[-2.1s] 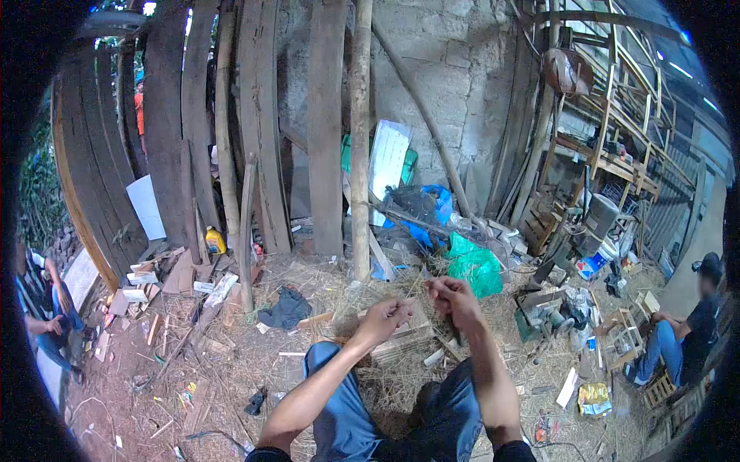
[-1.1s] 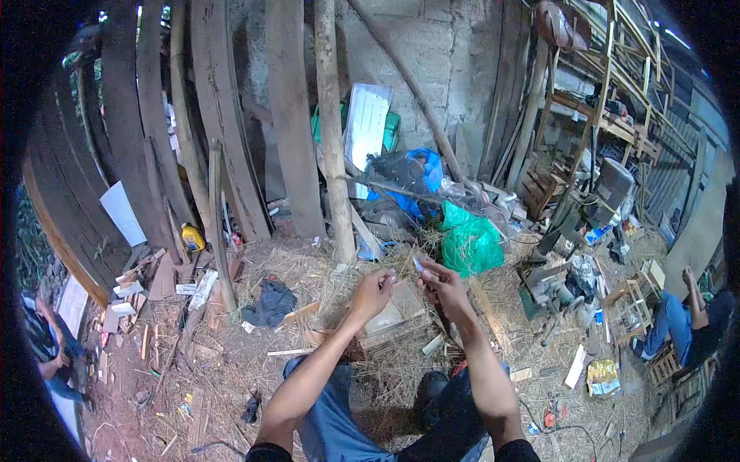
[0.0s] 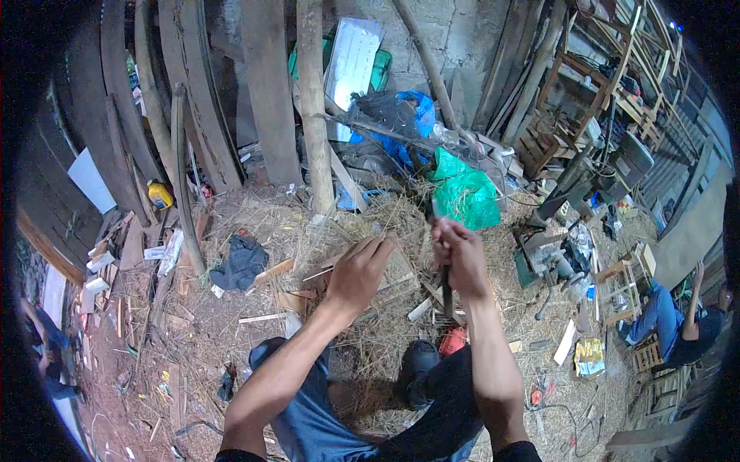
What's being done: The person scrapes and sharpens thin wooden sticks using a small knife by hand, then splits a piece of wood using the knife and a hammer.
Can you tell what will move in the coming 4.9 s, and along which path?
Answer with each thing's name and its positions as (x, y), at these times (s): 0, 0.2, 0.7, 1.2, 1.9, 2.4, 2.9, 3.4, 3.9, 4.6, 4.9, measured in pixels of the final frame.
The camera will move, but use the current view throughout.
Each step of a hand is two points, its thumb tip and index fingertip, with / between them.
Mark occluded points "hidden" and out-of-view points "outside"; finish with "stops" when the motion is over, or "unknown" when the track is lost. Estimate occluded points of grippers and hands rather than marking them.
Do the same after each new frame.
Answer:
small knife with dark handle: (443, 261) (433, 268) (455, 262) (465, 261) (440, 258) (414, 263) (431, 271) (429, 266) (462, 262) (430, 263) (465, 248)
thin wooden stick: (398, 239) (397, 239) (404, 242) (382, 236) (377, 239) (372, 247) (382, 232) (407, 249) (381, 247) (401, 250) (392, 256)
left hand: (379, 255)/(389, 244) (377, 259)/(389, 243) (382, 263)/(395, 246) (366, 247)/(372, 236) (372, 240)/(373, 235) (369, 234)/(368, 231) (377, 240)/(381, 232) (398, 257)/(398, 253) (374, 254)/(376, 255) (396, 257)/(397, 256) (391, 261)/(391, 261)
right hand: (438, 224)/(429, 228) (426, 233)/(418, 239) (450, 220)/(441, 225) (467, 217)/(456, 218) (425, 244)/(429, 244) (390, 273)/(391, 270) (419, 243)/(417, 242) (423, 239)/(422, 249) (460, 225)/(454, 223) (421, 233)/(415, 243) (474, 210)/(464, 213)

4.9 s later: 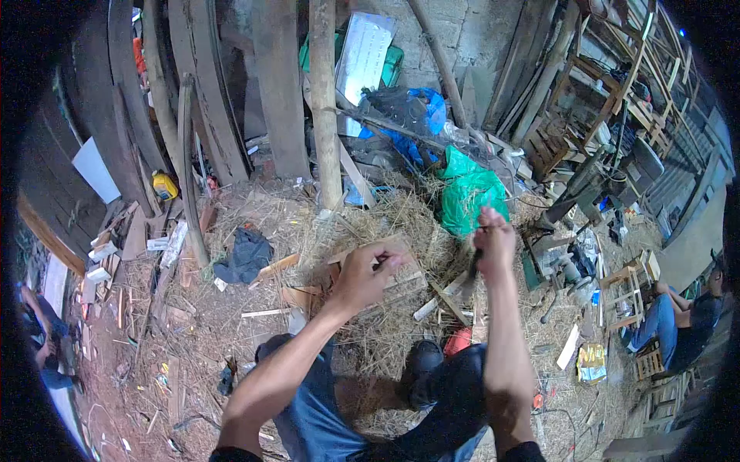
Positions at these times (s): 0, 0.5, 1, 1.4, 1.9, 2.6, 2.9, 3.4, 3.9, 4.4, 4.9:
small knife with dark handle: (479, 248) (436, 266) (438, 269) (445, 265) (436, 265) (431, 274) (471, 261) (437, 268) (452, 268) (477, 266) (447, 264)
thin wooden stick: (405, 254) (414, 241) (405, 243) (407, 247) (408, 246) (405, 247) (404, 240) (411, 243) (402, 247) (376, 237) (394, 237)
left hand: (405, 260)/(404, 259) (406, 245)/(407, 244) (400, 248)/(399, 245) (405, 252)/(402, 248) (406, 250)/(404, 248) (402, 250)/(396, 247) (394, 250)/(391, 247) (402, 251)/(399, 250) (395, 250)/(392, 249) (369, 240)/(369, 237) (386, 242)/(383, 237)
right hand: (489, 210)/(479, 212) (426, 236)/(415, 235) (435, 239)/(422, 228) (443, 230)/(430, 228) (427, 238)/(415, 241) (424, 240)/(418, 252) (471, 219)/(462, 228) (427, 239)/(418, 240) (446, 232)/(439, 236) (484, 225)/(473, 224) (431, 239)/(430, 237)

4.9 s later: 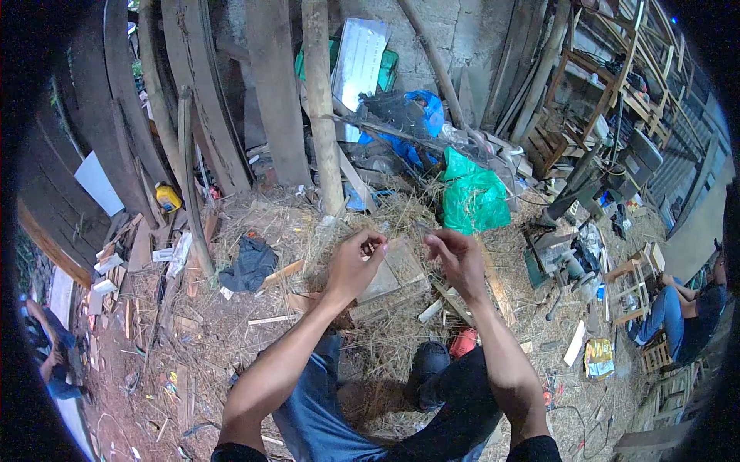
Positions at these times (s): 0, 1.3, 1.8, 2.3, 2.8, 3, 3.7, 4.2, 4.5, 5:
small knife with dark handle: (446, 266) (439, 271) (482, 260) (455, 270) (503, 258) (454, 264) (447, 263) (459, 262) (425, 272) (474, 260)
thin wooden stick: (393, 241) (411, 252) (406, 245) (417, 250) (380, 248) (392, 241) (408, 251) (398, 245) (405, 252) (402, 261)
left hand: (385, 247)/(382, 242) (405, 260)/(405, 254) (394, 269)/(398, 260) (406, 267)/(408, 260) (370, 250)/(370, 245) (384, 246)/(382, 241) (401, 261)/(400, 256) (391, 251)/(388, 246) (404, 256)/(401, 251) (397, 266)/(395, 262)
right hand: (430, 242)/(428, 240) (424, 245)/(423, 251) (472, 222)/(466, 229) (446, 235)/(442, 245) (507, 221)/(501, 230) (446, 236)/(440, 239) (438, 233)/(434, 238) (452, 229)/(443, 232) (415, 246)/(405, 245) (469, 220)/(460, 227)

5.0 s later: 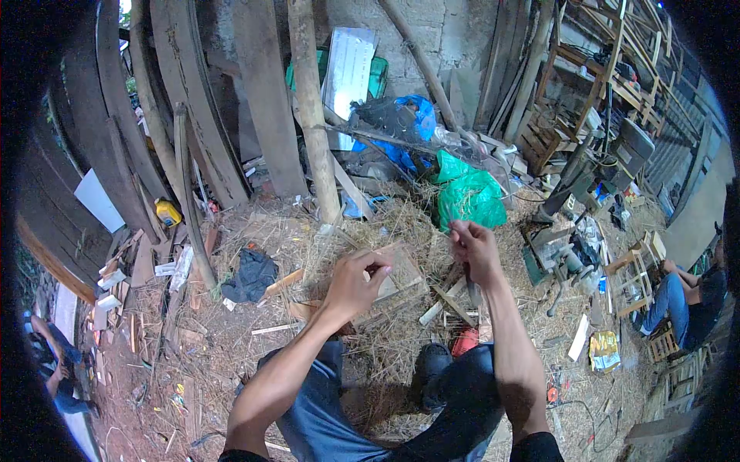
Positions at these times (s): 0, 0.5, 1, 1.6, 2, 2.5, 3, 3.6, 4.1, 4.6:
small knife with dark handle: (465, 260) (421, 276) (483, 259) (450, 266) (495, 249) (430, 278) (451, 258) (461, 266) (436, 267) (424, 275)
thin wooden stick: (393, 264) (398, 260) (376, 259) (395, 262) (379, 266) (385, 255) (381, 234) (385, 253) (387, 245) (399, 257)
left hand: (388, 269)/(387, 266) (394, 262)/(392, 258) (372, 264)/(368, 262) (392, 269)/(389, 264) (376, 269)/(374, 264) (380, 242)/(380, 240) (333, 228)/(335, 224) (380, 256)/(379, 253) (376, 245)/(379, 243) (398, 259)/(399, 261)
right hand: (457, 221)/(449, 229) (406, 251)/(404, 261) (488, 222)/(480, 223) (436, 233)/(433, 245) (498, 217)/(496, 218) (398, 269)/(403, 264) (439, 252)/(440, 248) (447, 236)/(450, 216) (427, 242)/(418, 231) (408, 249)/(403, 260)

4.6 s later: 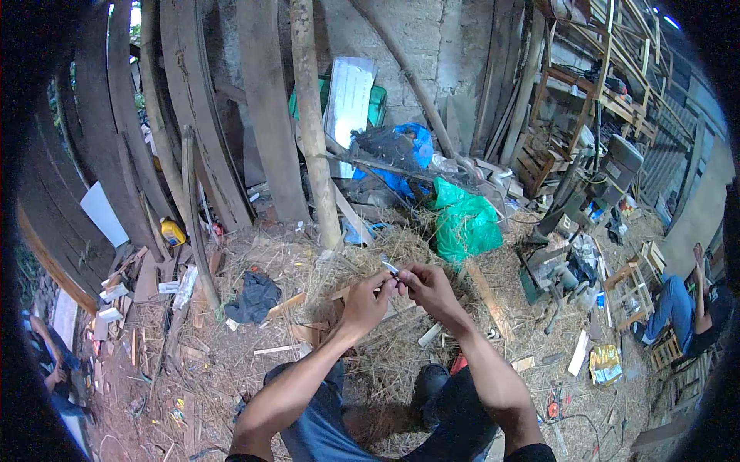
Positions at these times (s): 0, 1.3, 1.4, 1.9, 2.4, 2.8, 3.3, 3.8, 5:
small knife with dark handle: (419, 295) (436, 286) (460, 284) (431, 297) (444, 288) (455, 293) (446, 284) (422, 293) (446, 285)
left hand: (394, 280)/(395, 282) (391, 287)/(391, 287) (389, 293)/(386, 296) (384, 281)/(386, 284) (394, 290)/(393, 291) (377, 283)/(377, 283) (390, 285)/(389, 283) (389, 280)/(390, 277) (389, 286)/(385, 284)
right hand: (403, 271)/(399, 281) (425, 257)/(421, 271) (453, 248)/(446, 253) (414, 274)/(403, 267) (429, 263)/(429, 277) (444, 262)/(438, 254) (436, 252)/(429, 260) (409, 269)/(398, 265) (440, 250)/(435, 260)

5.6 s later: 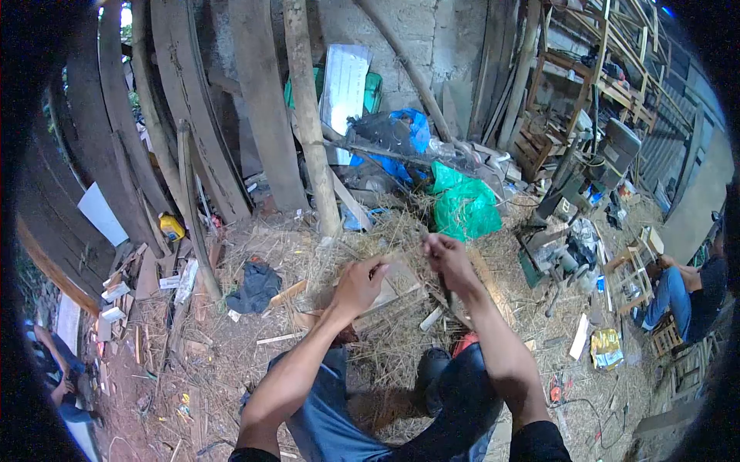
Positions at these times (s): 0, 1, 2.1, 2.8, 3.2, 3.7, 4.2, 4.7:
small knife with dark handle: (439, 270) (456, 274) (439, 278) (485, 282) (486, 272) (475, 254) (458, 280) (340, 311)
thin wooden stick: (392, 262) (379, 250) (414, 259) (440, 250) (461, 245) (422, 244) (394, 249) (312, 284)
left hand: (385, 269)/(383, 264) (357, 241)/(359, 243) (409, 264)/(408, 262) (427, 256)/(425, 254) (454, 246)/(450, 245) (417, 255)/(415, 252) (387, 255)/(385, 251) (316, 292)/(317, 290)
right hand: (431, 234)/(425, 247) (439, 267)/(439, 264) (427, 249)/(422, 256) (478, 240)/(473, 242) (470, 237)/(465, 240) (464, 224)/(461, 231) (438, 253)/(439, 252) (316, 299)/(316, 301)

